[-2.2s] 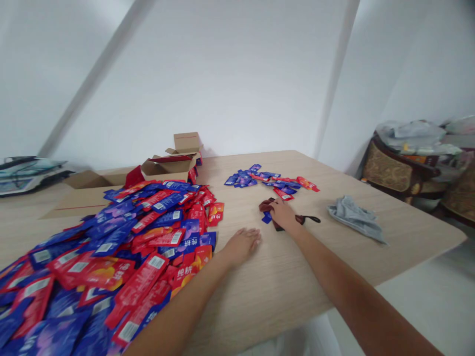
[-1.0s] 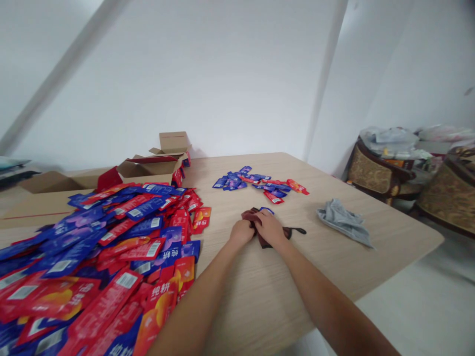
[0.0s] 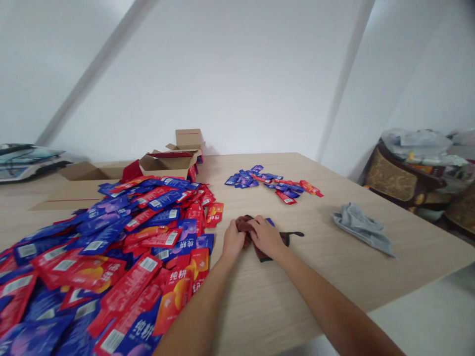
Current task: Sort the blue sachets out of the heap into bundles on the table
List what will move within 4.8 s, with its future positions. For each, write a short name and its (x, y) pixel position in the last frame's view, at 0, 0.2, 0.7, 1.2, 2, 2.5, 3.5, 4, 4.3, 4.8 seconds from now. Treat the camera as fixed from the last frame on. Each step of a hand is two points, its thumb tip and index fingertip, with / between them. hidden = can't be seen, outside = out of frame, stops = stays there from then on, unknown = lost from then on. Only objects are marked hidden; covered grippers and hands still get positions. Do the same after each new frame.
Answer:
brown cloth: (260, 239) (274, 225) (278, 226) (278, 224) (292, 209) (281, 223) (277, 222) (269, 244) (272, 239) (278, 230)
blue sachet: (267, 223) (255, 228) (236, 211) hidden hidden hidden hidden hidden hidden hidden
red sachet: (285, 197) (285, 197) (285, 197) (285, 197) (276, 206) (269, 213) (256, 216) (249, 218) (257, 211) (260, 232)
left hand: (246, 233)/(246, 224) (244, 230)/(243, 221) (231, 208)/(231, 210) (242, 198)/(243, 198) (273, 221)/(279, 221) (262, 220)/(263, 218) unknown
right hand: (254, 227)/(250, 222) (268, 219)/(268, 215) (274, 215)/(275, 213) (279, 209)/(278, 208) (295, 203)/(294, 197) (280, 211)/(279, 207) (274, 215)/(270, 207) (267, 243)/(260, 245) unknown

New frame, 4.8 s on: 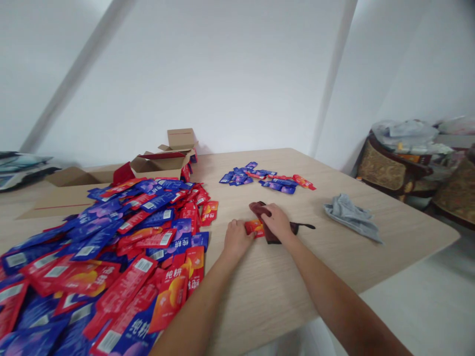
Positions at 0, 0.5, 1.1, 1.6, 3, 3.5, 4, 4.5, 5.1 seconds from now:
brown cloth: (271, 224) (254, 229) (270, 222) (269, 223) (270, 217) (262, 228) (253, 236) (267, 224) (261, 223)
red sachet: (255, 227) (267, 216) (215, 197) (104, 211) stops
blue sachet: hidden hidden hidden hidden (253, 220) (224, 209) (234, 216) (246, 223) (249, 237)
blue sachet: hidden hidden hidden hidden (259, 222) (256, 214) (268, 197) stops
left hand: (254, 232)/(246, 229) (248, 223)/(250, 223) (209, 198)/(205, 202) (226, 189)/(228, 192) (246, 220)/(247, 212) (222, 211)/(221, 213) (243, 233)/(246, 236) (235, 229)/(238, 223) (238, 240)/(240, 231)
right hand: (264, 214)/(261, 210) (249, 219)/(243, 213) (266, 214)/(265, 211) (265, 212)/(263, 211) (269, 206)/(267, 201) (258, 223)/(252, 222) (249, 225)/(242, 218) (265, 211)/(263, 207) (259, 212)/(255, 206)

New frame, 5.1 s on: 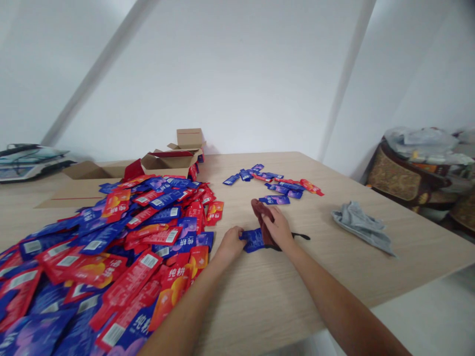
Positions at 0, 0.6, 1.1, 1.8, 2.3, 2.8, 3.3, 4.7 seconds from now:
brown cloth: (266, 226) (268, 227) (269, 230) (277, 216) (274, 216) (269, 221) (282, 215) (273, 226)
blue sachet: (254, 239) (247, 230) (189, 173) hidden hidden hidden hidden hidden
blue sachet: (275, 200) (275, 200) (275, 200) (273, 196) (265, 211) (254, 230) (258, 226) hidden
left hand: (243, 242)/(244, 232) (237, 234)/(239, 233) (189, 186)/(188, 192) (269, 199)/(263, 196) (263, 219)/(264, 219) (254, 235)/(252, 237) (246, 237)/(252, 227) (225, 195)/(222, 195)
right hand: (265, 215)/(261, 208) (265, 220)/(264, 216) (265, 218)/(265, 216) (281, 204)/(278, 200) (277, 206)/(275, 200) (265, 218)/(264, 215) (284, 206)/(282, 202) (270, 214)/(268, 211)

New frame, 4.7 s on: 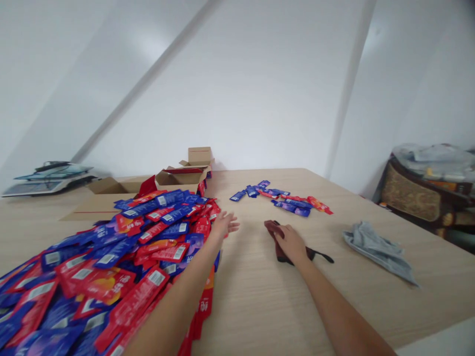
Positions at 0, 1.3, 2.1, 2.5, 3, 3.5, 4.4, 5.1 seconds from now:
brown cloth: (281, 244) (280, 252) (271, 230) (282, 226) (265, 228) (274, 232) stops
blue sachet: (284, 205) (256, 225) (275, 218) (266, 230) (257, 235) (257, 235) hidden hidden
left hand: (233, 211)/(230, 210) (242, 228)/(239, 219) (264, 239)/(269, 239) (262, 240)/(261, 225) (255, 229)/(258, 234) (255, 232)/(255, 237) (242, 215)/(238, 210) (244, 203)/(240, 199)
right hand: (277, 232)/(276, 228) (261, 233)/(258, 223) (268, 228)/(261, 223) (276, 225)/(272, 220) (266, 230)/(257, 218) (269, 230)/(262, 224) stops

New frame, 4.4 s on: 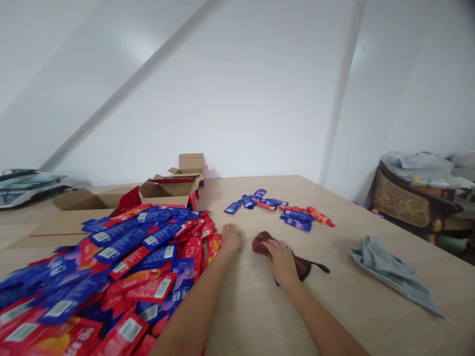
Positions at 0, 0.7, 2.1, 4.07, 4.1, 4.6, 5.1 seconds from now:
brown cloth: (275, 254) (276, 253) (285, 253) (288, 251) (288, 251) (272, 267) (274, 241)
blue sachet: (233, 207) (237, 208) (266, 252) hidden hidden hidden hidden
blue sachet: (296, 222) (296, 222) (296, 222) (295, 220) (295, 220) (258, 241) (255, 251)
left hand: (239, 232)/(234, 226) (241, 217)/(237, 212) (259, 254)/(260, 256) (246, 242)/(250, 240) (246, 242)/(250, 240) (246, 252)/(248, 239) (271, 267)/(271, 257)
right hand: (272, 256)/(262, 244) (270, 252)/(261, 241) (283, 243)/(279, 233) (286, 225)/(288, 219) (286, 225)/(288, 219) (258, 269)/(256, 248) (273, 241)/(272, 229)

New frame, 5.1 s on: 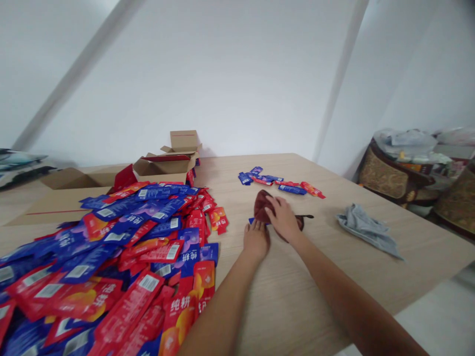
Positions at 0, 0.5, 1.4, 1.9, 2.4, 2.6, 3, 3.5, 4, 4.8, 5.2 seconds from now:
brown cloth: (270, 211) (287, 214) (266, 225) (267, 223) (277, 220) (267, 223) (271, 226) (271, 226) (265, 235) (270, 227) (287, 220)
blue sachet: (253, 221) (264, 217) (260, 224) (258, 228) (178, 171) hidden hidden hidden hidden hidden hidden
blue sachet: (292, 189) (292, 189) (292, 189) (292, 189) (292, 189) (292, 189) (289, 189) (250, 207) (245, 218) (256, 218) (263, 218)
bunch of red sachets: (312, 189) (312, 189) (312, 189) (312, 189) (312, 189) (312, 189) (308, 186) (267, 198) (263, 199) stops
left hand: (268, 232)/(267, 225) (267, 232)/(261, 217) unknown
right hand: (269, 211)/(269, 201) (280, 212)/(278, 207) (258, 222)/(253, 214) (264, 221)/(258, 214) (269, 219)/(265, 212) (266, 207)/(267, 199) (293, 190)/(301, 183) (257, 209)/(258, 201) (267, 241)/(260, 227) (264, 225)/(261, 220) (284, 212)/(282, 206)

